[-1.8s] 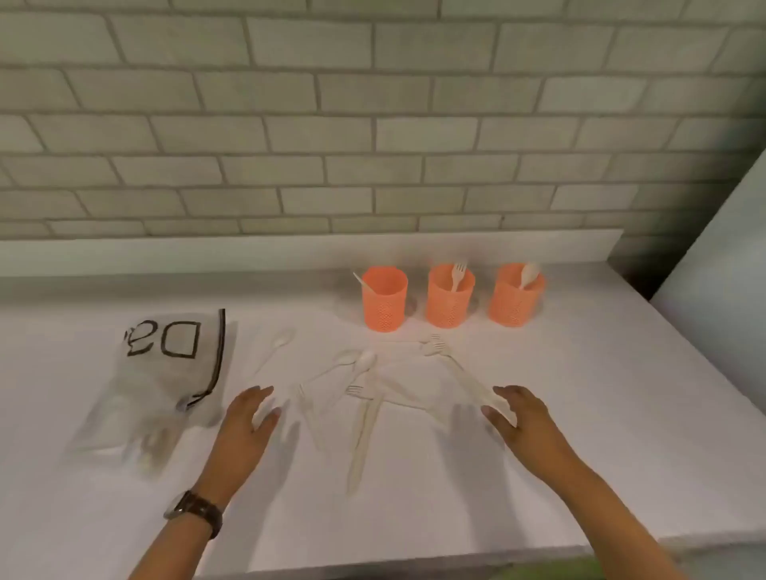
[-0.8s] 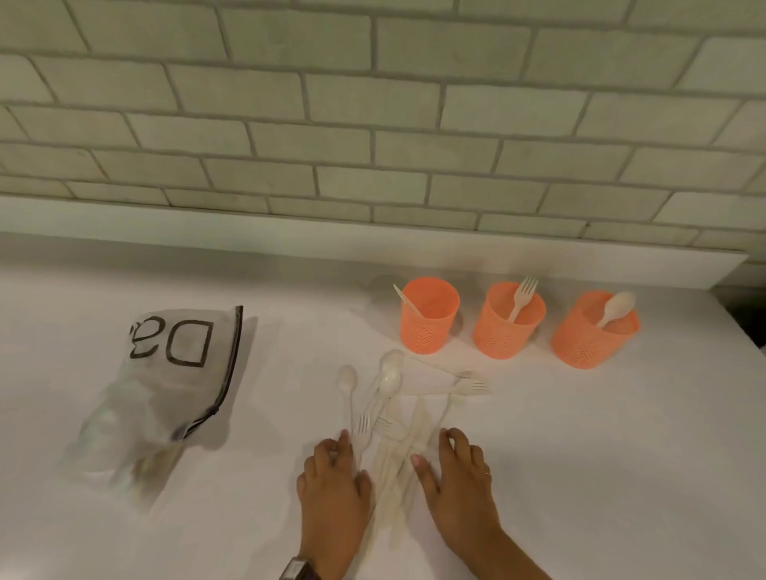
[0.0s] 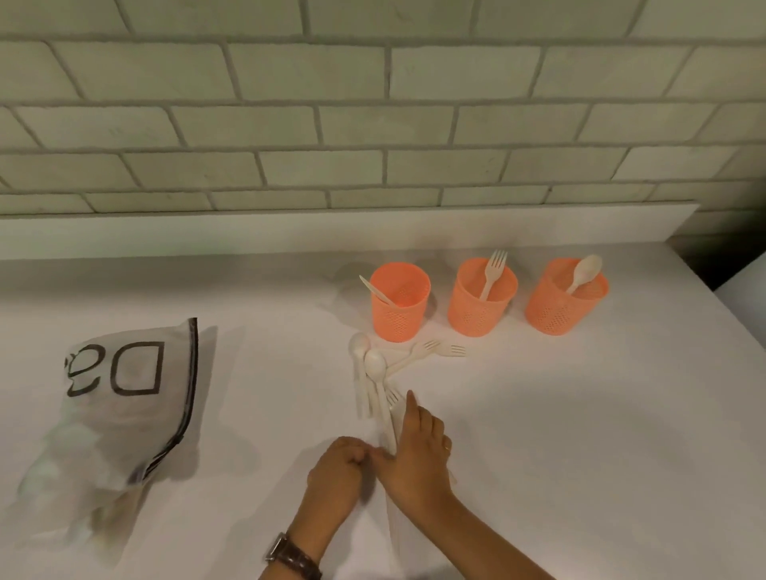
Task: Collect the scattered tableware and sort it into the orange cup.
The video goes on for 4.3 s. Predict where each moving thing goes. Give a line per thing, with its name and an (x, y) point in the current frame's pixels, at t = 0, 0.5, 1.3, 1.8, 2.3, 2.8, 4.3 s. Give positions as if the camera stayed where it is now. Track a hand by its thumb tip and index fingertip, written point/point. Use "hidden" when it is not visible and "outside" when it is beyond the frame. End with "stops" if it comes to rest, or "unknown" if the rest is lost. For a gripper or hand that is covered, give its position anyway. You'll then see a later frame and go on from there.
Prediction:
bunch of white plastic cutlery: (393, 409) (384, 411) (458, 431) (566, 420) (558, 433) (546, 438) (487, 380)
left hand: (355, 456)/(382, 453) (323, 388)/(346, 372) (351, 396)/(351, 386) (486, 421)/(437, 354) (434, 399)/(439, 349) (421, 402)/(415, 422) (440, 416)/(464, 402)
right hand: (366, 442)/(411, 387) (387, 504)/(406, 422) (459, 462)/(456, 431) (533, 424)/(547, 419) (533, 421)/(522, 436) (510, 456)/(511, 451) (446, 402)/(451, 406)

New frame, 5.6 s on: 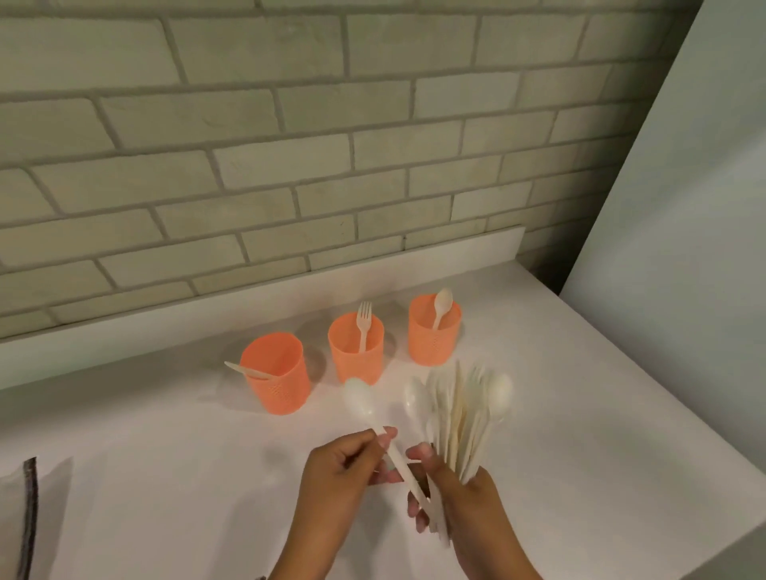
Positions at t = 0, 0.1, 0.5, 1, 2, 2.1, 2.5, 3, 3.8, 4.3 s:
bunch of white plastic cutlery: (457, 440) (488, 418) (549, 358) (539, 344) (548, 345) (541, 344) (490, 363) (509, 367) (502, 370) (489, 372)
white plastic spoon: (383, 437) (392, 404) (426, 288) (430, 310) stops
white plastic spoon: (427, 437) (458, 416) (518, 373) (512, 360) (453, 300) (453, 300) hidden hidden hidden hidden
few white plastic forks: hidden hidden hidden (538, 332) (538, 334) (531, 333) (485, 358) (463, 379) (351, 328) (379, 320)
pair of white plastic knives: hidden hidden hidden hidden hidden hidden hidden (495, 369) (480, 369) (466, 368)
white plastic spoon: (487, 431) (518, 410) (569, 353) (564, 336) (575, 342) (569, 337) (511, 355) (524, 357) (523, 358) (511, 363)
left hand: (386, 440)/(403, 439) (397, 408)/(411, 412) (431, 288)/(437, 295) (494, 356)/(501, 356) (445, 313)/(442, 304) (478, 334)/(486, 328) (491, 369)/(489, 364) (451, 381)/(468, 377) (352, 337)/(345, 340) (475, 384)/(490, 381)
right hand: (406, 446)/(400, 469) (446, 424)/(434, 437) (520, 376)/(512, 387) (515, 356)/(505, 370) (519, 358)/(507, 369) (510, 361)/(504, 370) (471, 408)/(472, 401) (480, 388)/(466, 404) (475, 400)/(468, 399) (468, 402)/(471, 436)

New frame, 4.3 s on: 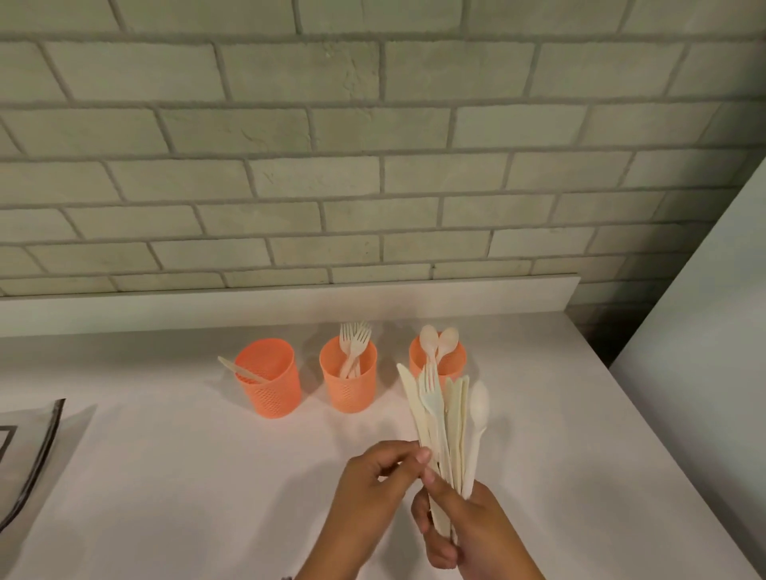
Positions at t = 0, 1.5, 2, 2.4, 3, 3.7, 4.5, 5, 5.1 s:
bunch of white plastic cutlery: (446, 442) (455, 448) (446, 453) (457, 462) (467, 459) (448, 462) (450, 455) (452, 467) (458, 467)
pair of white plastic knives: (421, 431) (365, 424) (373, 434) (385, 439) (379, 439) (372, 446) (258, 351) (271, 350) (271, 350)
white plastic fork: hidden (419, 432) (406, 445) (422, 454) (433, 443) (409, 454) (408, 450) (345, 374) (321, 339)
white plastic fork: hidden (444, 437) (434, 448) (447, 457) (456, 453) (435, 458) (438, 449) (439, 463) (445, 457)
white plastic spoon: (475, 440) (479, 437) (467, 445) (479, 455) (491, 453) (472, 454) (482, 450) (485, 457) (492, 460)
left hand: (427, 452)/(441, 454) (365, 427)/(383, 407) (379, 437)/(387, 418) (379, 444)/(374, 421) (365, 439)/(382, 418) (378, 448)/(384, 429) (287, 361)/(282, 348) (351, 374)/(350, 388) (326, 334)/(326, 348)
right hand: (409, 471)/(407, 509) (406, 471)/(402, 473) (391, 487)/(390, 498) (404, 491)/(394, 504) (411, 495)/(408, 509) (393, 489)/(394, 505) (417, 480)/(403, 467) (426, 479)/(407, 468) (433, 476)/(412, 465)

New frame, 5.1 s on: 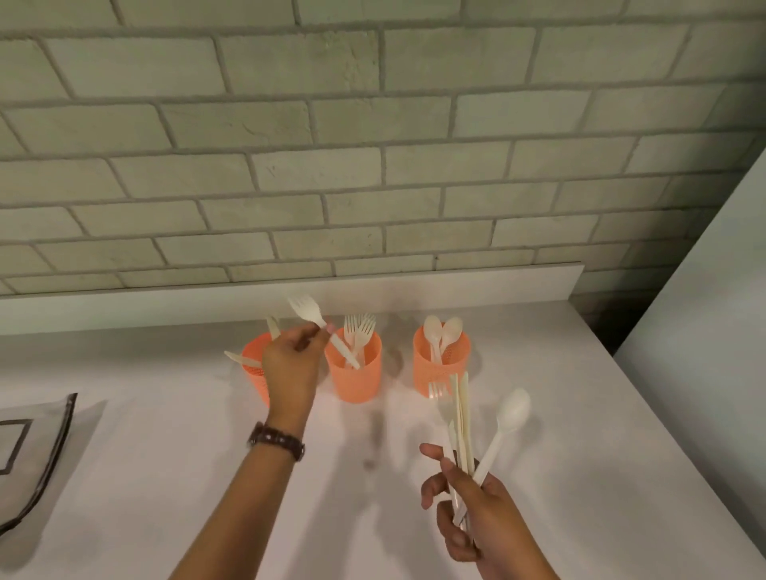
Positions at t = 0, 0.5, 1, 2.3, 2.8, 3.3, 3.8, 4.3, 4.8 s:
bunch of white plastic cutlery: (463, 452) (466, 439) (452, 452) (437, 443) hidden hidden hidden hidden hidden
white plastic fork: (326, 330) (353, 342) hidden hidden hidden hidden hidden hidden hidden
white plastic fork: (450, 442) (442, 431) (365, 365) (357, 351) (357, 351) hidden hidden hidden hidden
few cream plastic knives: hidden hidden hidden hidden (424, 444) (326, 310) (343, 341) (343, 336) (334, 334)
white plastic spoon: (497, 445) (500, 444) (477, 443) (438, 430) (466, 420) (497, 417) (489, 349) (452, 341) (444, 338)
left hand: (331, 325)/(331, 338) (350, 347)/(338, 341) (365, 370)/(366, 367) (447, 456)/(461, 448) (423, 440)/(436, 437) (328, 309)/(338, 302) (335, 347)/(329, 333) (353, 332)/(330, 325) (329, 314)/(330, 322)
right hand: (438, 461)/(417, 451) (441, 472)/(408, 460) (422, 464)/(400, 454) (427, 451)/(412, 456) (468, 445)/(453, 459) (497, 435)/(493, 441) (482, 362)/(479, 364) (452, 347)/(451, 342) (447, 408)/(444, 405)

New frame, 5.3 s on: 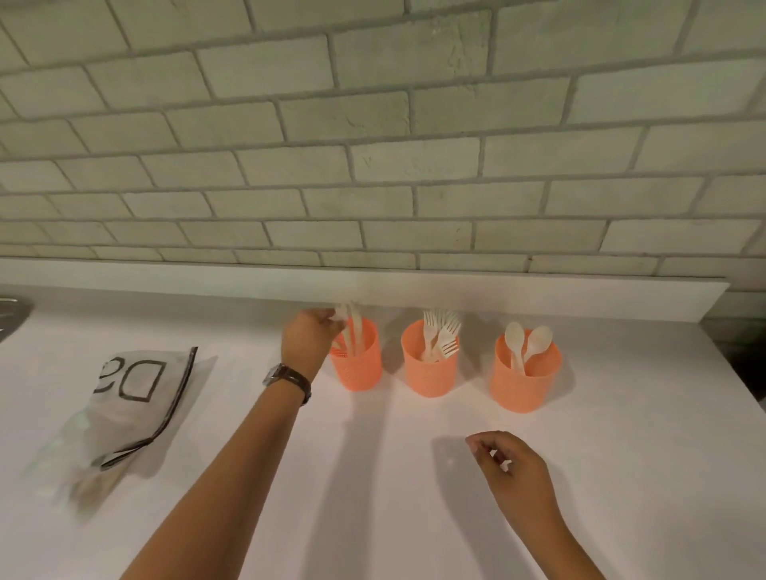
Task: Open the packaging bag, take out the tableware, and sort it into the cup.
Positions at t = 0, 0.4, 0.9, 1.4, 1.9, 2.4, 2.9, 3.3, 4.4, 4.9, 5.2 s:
translucent zip bag of cutlery: (117, 419) (117, 419) (92, 416) outside outside outside outside outside outside outside outside
left hand: (345, 321)/(343, 321) (271, 348)/(274, 342) (136, 460)/(142, 439) (36, 368)/(63, 369) outside/(23, 414) outside outside outside outside outside outside
right hand: (472, 449)/(464, 450) (351, 439)/(338, 443) (179, 474)/(157, 480) (82, 455)/(73, 423) outside outside/(7, 433) outside (36, 421)/(24, 421) (48, 464)/(80, 469) (68, 488)/(134, 454) (139, 466)/(133, 469)

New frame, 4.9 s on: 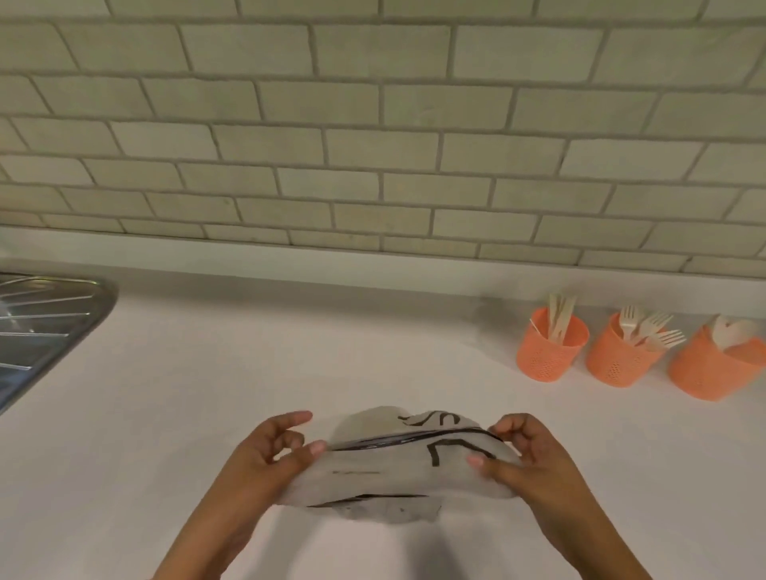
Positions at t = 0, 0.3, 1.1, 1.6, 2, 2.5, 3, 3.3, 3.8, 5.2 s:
translucent zip bag of cutlery: (395, 466) (382, 470) (388, 472) (376, 475) (399, 484) (398, 479) (398, 486) (383, 434) (395, 438) (375, 417)
left hand: (344, 454)/(329, 421) (321, 474)/(310, 456) (290, 420)/(317, 419) (300, 492)/(303, 479) (323, 463)/(332, 451) (297, 471)/(308, 466) (319, 503)/(341, 434) (313, 439)/(331, 382) (323, 466)/(341, 410) (322, 438)/(325, 366)
right hand: (460, 474)/(487, 439) (486, 452)/(475, 455) (475, 477)/(487, 465) (471, 457)/(466, 456) (468, 434)/(435, 456) (484, 461)/(483, 473) (452, 472)/(428, 458) (437, 407)/(453, 388) (458, 429)/(445, 396) (453, 428)/(400, 393)

